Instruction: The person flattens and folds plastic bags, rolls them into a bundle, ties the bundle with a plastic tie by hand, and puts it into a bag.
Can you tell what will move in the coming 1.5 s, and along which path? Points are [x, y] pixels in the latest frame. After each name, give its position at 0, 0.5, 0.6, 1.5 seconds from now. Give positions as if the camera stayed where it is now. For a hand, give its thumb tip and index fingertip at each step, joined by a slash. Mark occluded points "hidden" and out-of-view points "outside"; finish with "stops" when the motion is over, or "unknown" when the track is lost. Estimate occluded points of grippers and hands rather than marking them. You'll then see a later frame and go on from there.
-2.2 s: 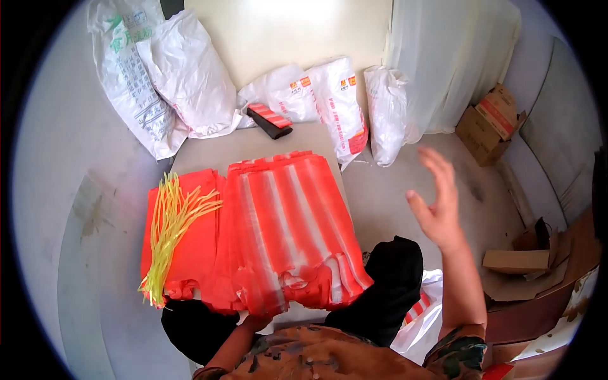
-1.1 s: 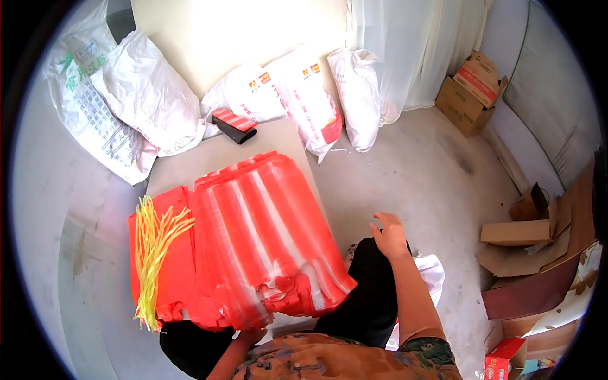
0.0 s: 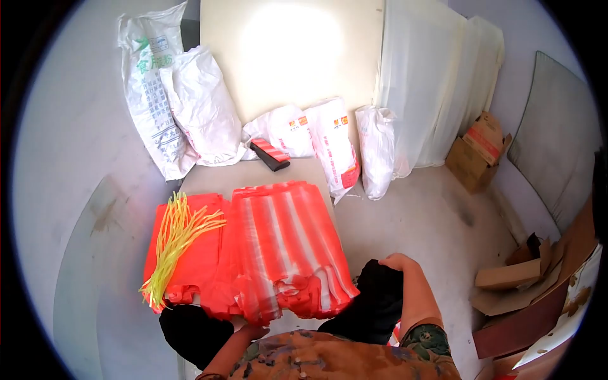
right hand: [379, 263]/[385, 263] [381, 266]/[381, 272] [382, 264]/[383, 270] [346, 259]/[344, 255]

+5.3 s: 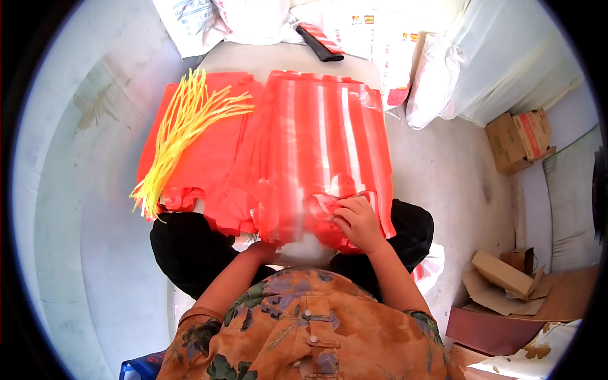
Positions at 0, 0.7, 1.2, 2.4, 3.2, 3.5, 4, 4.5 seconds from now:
red and white striped plastic bag: [326, 142] [327, 140] [326, 138] [327, 136] [313, 143] [309, 146] stops
right hand: [337, 218]/[338, 212] [347, 187]/[346, 167] [340, 185]/[346, 182] [351, 174]/[351, 173] [321, 204]/[316, 196] [315, 214]/[308, 205] [313, 217]/[306, 206] [313, 218]/[305, 207]

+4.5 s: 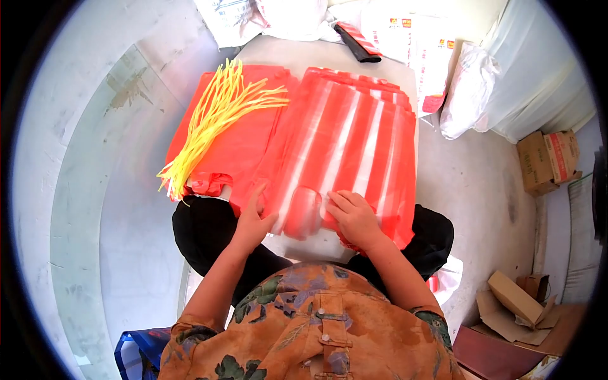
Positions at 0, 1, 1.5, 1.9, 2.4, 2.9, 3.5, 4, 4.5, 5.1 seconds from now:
red and white striped plastic bag: [340, 143] [352, 147] [354, 142] [354, 141] [355, 143] [359, 146] [363, 148] [364, 149] [367, 149] [362, 152]
left hand: [276, 216]/[264, 185] [320, 183]/[324, 156] [325, 187]/[335, 172] [325, 205]/[341, 194] [323, 197]/[337, 189] [331, 193]/[338, 186] [333, 189]/[340, 189] [328, 187]/[331, 189] [331, 183]/[337, 188] [333, 187]/[336, 191]
right hand: [337, 217]/[331, 204] [338, 219]/[335, 213] [338, 218]/[335, 212] [341, 209]/[339, 201] [400, 205]/[407, 187] [407, 218]/[402, 204] [396, 208]/[394, 188] [405, 208]/[405, 192] [408, 197]/[397, 186] [411, 217]/[389, 214]

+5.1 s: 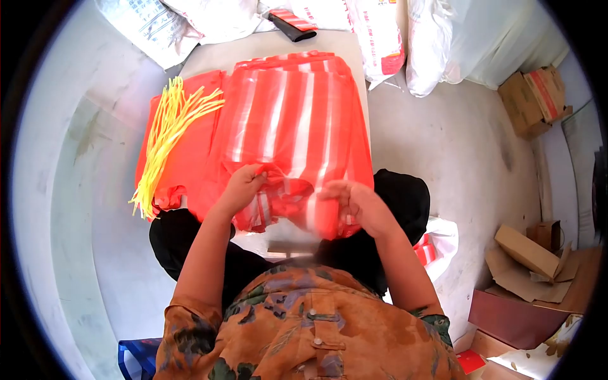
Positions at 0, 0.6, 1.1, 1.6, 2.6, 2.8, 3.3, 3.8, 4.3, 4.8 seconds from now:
red and white striped plastic bag: [289, 129] [287, 128] [286, 124] [284, 126] [276, 125] [273, 122] [269, 117] [272, 117] [274, 117] [278, 118]
left hand: [266, 173]/[271, 176] [267, 174]/[272, 173] [264, 173]/[271, 172] [264, 174]/[271, 174] [263, 196]/[274, 185] [263, 198]/[272, 185] [263, 199]/[271, 185] [266, 197]/[270, 185] [265, 189]/[270, 181] [272, 178]/[270, 175]
right hand: [349, 185]/[326, 188] [352, 189]/[344, 179] [353, 151]/[352, 138] [334, 174]/[321, 170] [313, 178]/[303, 177] [298, 177]/[285, 168] [289, 180]/[274, 163] [277, 172]/[269, 158] [280, 170]/[271, 153] [300, 177]/[297, 172]

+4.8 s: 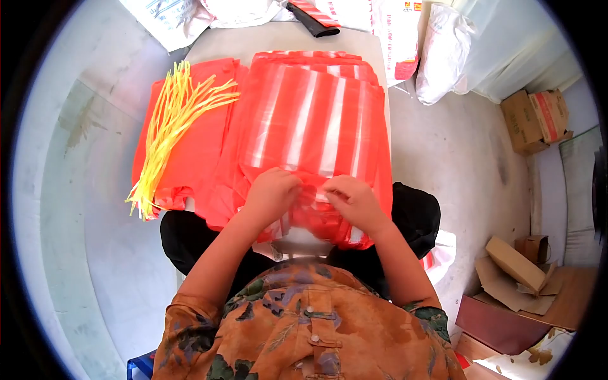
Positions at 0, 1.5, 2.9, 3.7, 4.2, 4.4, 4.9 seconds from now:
red and white striped plastic bag: [310, 125] [307, 121] [305, 138] stops
left hand: [298, 189]/[295, 186] [287, 185]/[297, 171] [254, 168]/[252, 165] [251, 163]/[245, 163] [246, 179]/[251, 168] [244, 186]/[252, 166] [241, 178]/[247, 167]
right hand: [331, 193]/[328, 187] [312, 192]/[308, 178] [321, 165]/[328, 167] [364, 176]/[364, 169] [362, 179]/[360, 172] [361, 191]/[360, 172] [376, 186]/[370, 175]

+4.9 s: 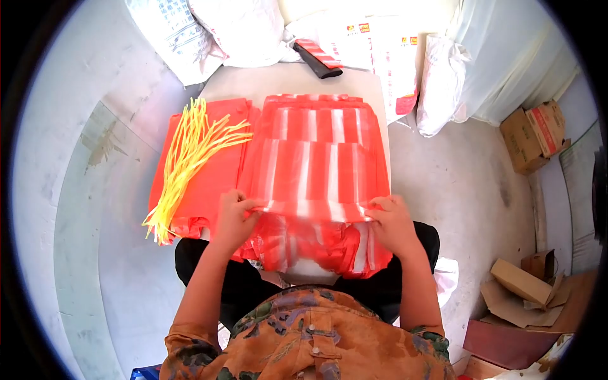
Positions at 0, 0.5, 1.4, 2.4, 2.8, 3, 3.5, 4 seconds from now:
left hand: [255, 212]/[260, 203] [263, 185]/[258, 187] [250, 206]/[252, 200] [257, 207]/[256, 209] [256, 206]/[256, 210] [256, 204]/[256, 208] [256, 204]/[255, 209] [295, 214]/[297, 189]
right hand: [374, 220]/[369, 210] [367, 188]/[370, 188] [384, 200]/[382, 190] [380, 203]/[380, 181] [376, 204]/[377, 180] [376, 202]/[380, 181] [378, 199]/[381, 183] [338, 212]/[334, 188]

